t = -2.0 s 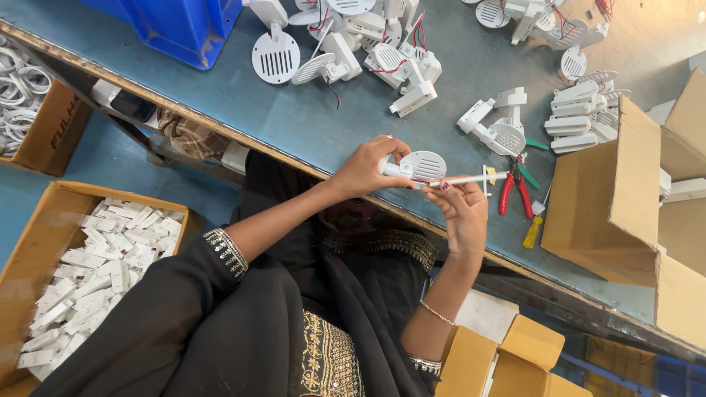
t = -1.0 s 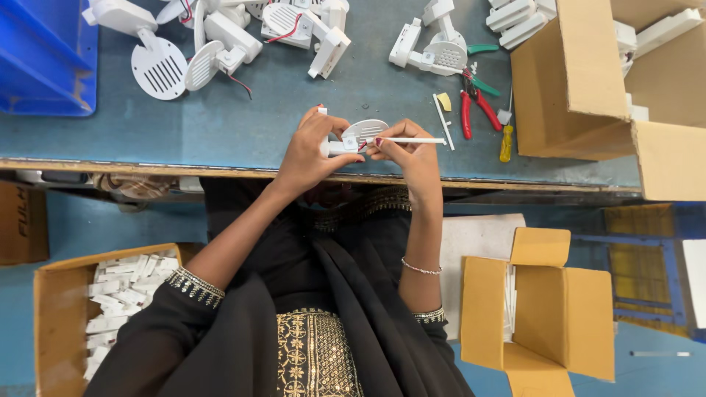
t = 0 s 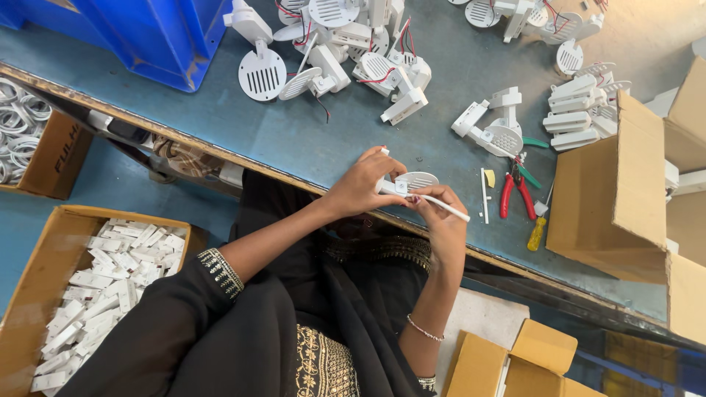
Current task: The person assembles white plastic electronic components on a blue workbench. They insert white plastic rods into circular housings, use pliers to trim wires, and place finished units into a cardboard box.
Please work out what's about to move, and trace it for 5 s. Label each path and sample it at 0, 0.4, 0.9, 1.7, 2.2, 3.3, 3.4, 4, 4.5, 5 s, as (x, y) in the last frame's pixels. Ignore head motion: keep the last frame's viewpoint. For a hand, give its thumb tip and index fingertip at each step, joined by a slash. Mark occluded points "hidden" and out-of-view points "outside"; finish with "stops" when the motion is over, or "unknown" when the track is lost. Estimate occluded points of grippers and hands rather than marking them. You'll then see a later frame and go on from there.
yellow-handled screwdriver: (538, 229) (538, 229) (538, 229) (536, 210) (537, 210) (529, 232) stops
right hand: (418, 197)/(419, 192) (419, 194)/(418, 192) (471, 212)/(481, 201) (529, 234)/(517, 217) (532, 229)/(531, 227) (416, 198)/(416, 189) (418, 198)/(418, 190) (417, 193)/(416, 194) (418, 192)/(417, 189) (420, 198)/(421, 191)

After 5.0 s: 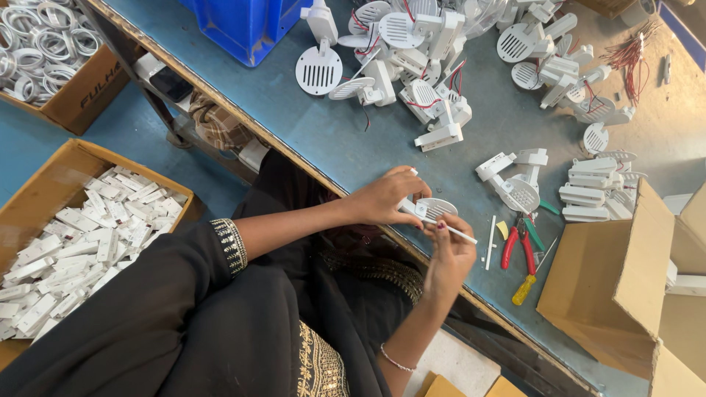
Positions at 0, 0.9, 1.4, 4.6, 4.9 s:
white plastic housing with slotted disc: (424, 208) (427, 197) (437, 200) (435, 189) (424, 210)
white plastic tube: (453, 230) (444, 223) (449, 221) (461, 213) (454, 236)
left hand: (420, 230)/(425, 200) (419, 211)/(426, 174) (408, 198)/(421, 188) unknown
right hand: (441, 224)/(442, 218) (432, 211)/(433, 212) (432, 213)/(432, 215) (448, 205)/(464, 207) (403, 271)/(412, 265)

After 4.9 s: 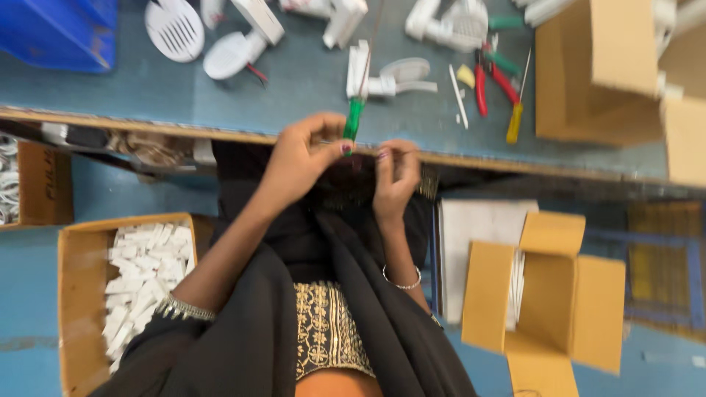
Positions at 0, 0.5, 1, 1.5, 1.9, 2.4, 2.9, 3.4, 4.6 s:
green-handled screwdriver: (353, 119) (356, 218) hidden hidden hidden hidden hidden hidden hidden
left hand: (347, 146)/(353, 130) (346, 231)/(345, 225) (256, 93)/(257, 91) (253, 92)/(255, 91) (264, 88)/(263, 88) (267, 90)/(267, 92) (303, 93)/(300, 80) (374, 110)/(381, 75) (373, 109)/(377, 78)
right hand: (380, 155)/(386, 144) (360, 216)/(350, 217) (432, 162)/(433, 164) (437, 138)/(436, 139) (419, 129)/(418, 132) (411, 138)/(410, 142) (425, 190)/(416, 191) (409, 96)/(409, 86) (434, 93)/(438, 95)

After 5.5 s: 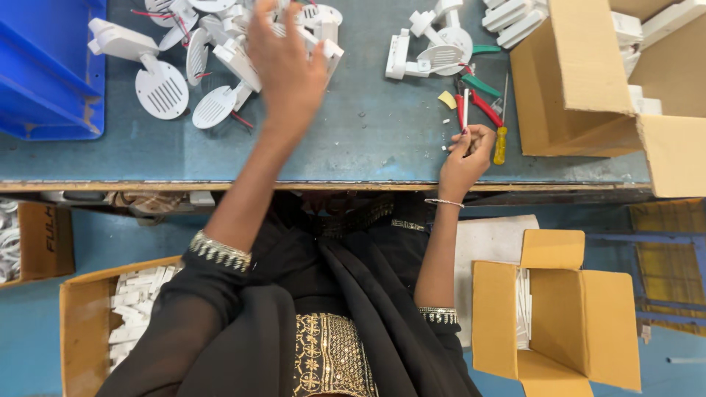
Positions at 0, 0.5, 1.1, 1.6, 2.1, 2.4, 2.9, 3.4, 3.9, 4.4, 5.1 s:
white plastic tube: (466, 111) (461, 113) (465, 113) (470, 112) (439, 137) (342, 168) (366, 144) (444, 125) (439, 119) (435, 118) (423, 125)
white plastic housing with slotted disc: (325, 57) (325, 57) (289, 83) (295, 86) (381, 126) (368, 122) (345, 123) (352, 111) (355, 111) (355, 110) (358, 116)
right hand: (468, 130)/(468, 131) (464, 130)/(464, 131) (467, 131)/(468, 130) (471, 130)/(472, 130) (431, 160)/(427, 146) (337, 179)/(328, 169) (362, 158)/(358, 140) (428, 134)/(432, 129) (428, 121)/(430, 119) (424, 119)/(425, 118) (409, 125)/(414, 116)

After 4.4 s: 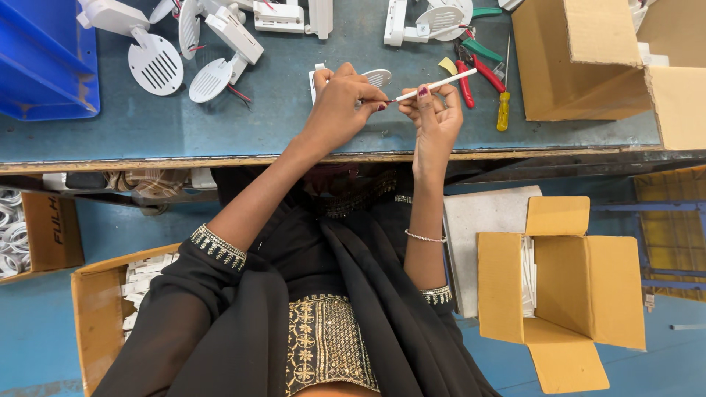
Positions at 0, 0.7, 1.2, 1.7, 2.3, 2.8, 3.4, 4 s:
white plastic tube: (436, 85) (424, 93) (418, 86) (410, 84) (406, 90) (412, 88) (401, 92) (399, 106)
white plastic housing with slotted disc: (353, 83) (357, 88) (355, 96) (356, 95) (354, 99) stops
left hand: (385, 107)/(386, 103) (383, 110)/(392, 64) (364, 106)/(375, 81) (373, 107)/(369, 85) (369, 98)/(368, 100) (370, 106)/(368, 102) (363, 106)/(373, 99) (367, 97)/(376, 98)
right hand: (425, 87)/(426, 87) (410, 94)/(414, 85) (407, 89)/(405, 83) (398, 91)/(396, 86) (399, 93)/(390, 91) (395, 94)/(396, 85) (388, 101)/(383, 99) (376, 100)/(372, 110)

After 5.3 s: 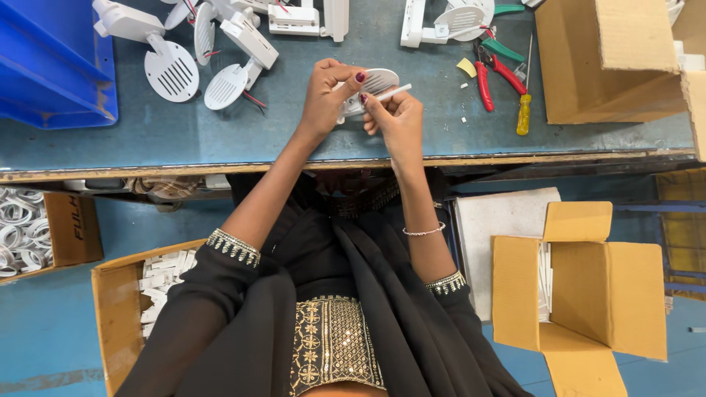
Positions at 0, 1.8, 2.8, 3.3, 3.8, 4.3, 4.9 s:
white plastic tube: (384, 96) hidden hidden (437, 43) stops
white plastic housing with slotted disc: (362, 94) hidden hidden (419, 33) stops
white plastic housing with slotted disc: (244, 68) (244, 68) (244, 68) (293, 77) (326, 91) (380, 78) (348, 64)
bunch of white plastic tubes: hidden hidden hidden (591, 290) (612, 245) (495, 162) (445, 91)
right hand: (367, 95)/(368, 101) (579, 280)/(574, 278) (544, 276)/(554, 285) (571, 285)/(575, 287) (604, 250)/(596, 247) (487, 185)/(481, 171) (457, 96)/(458, 86)

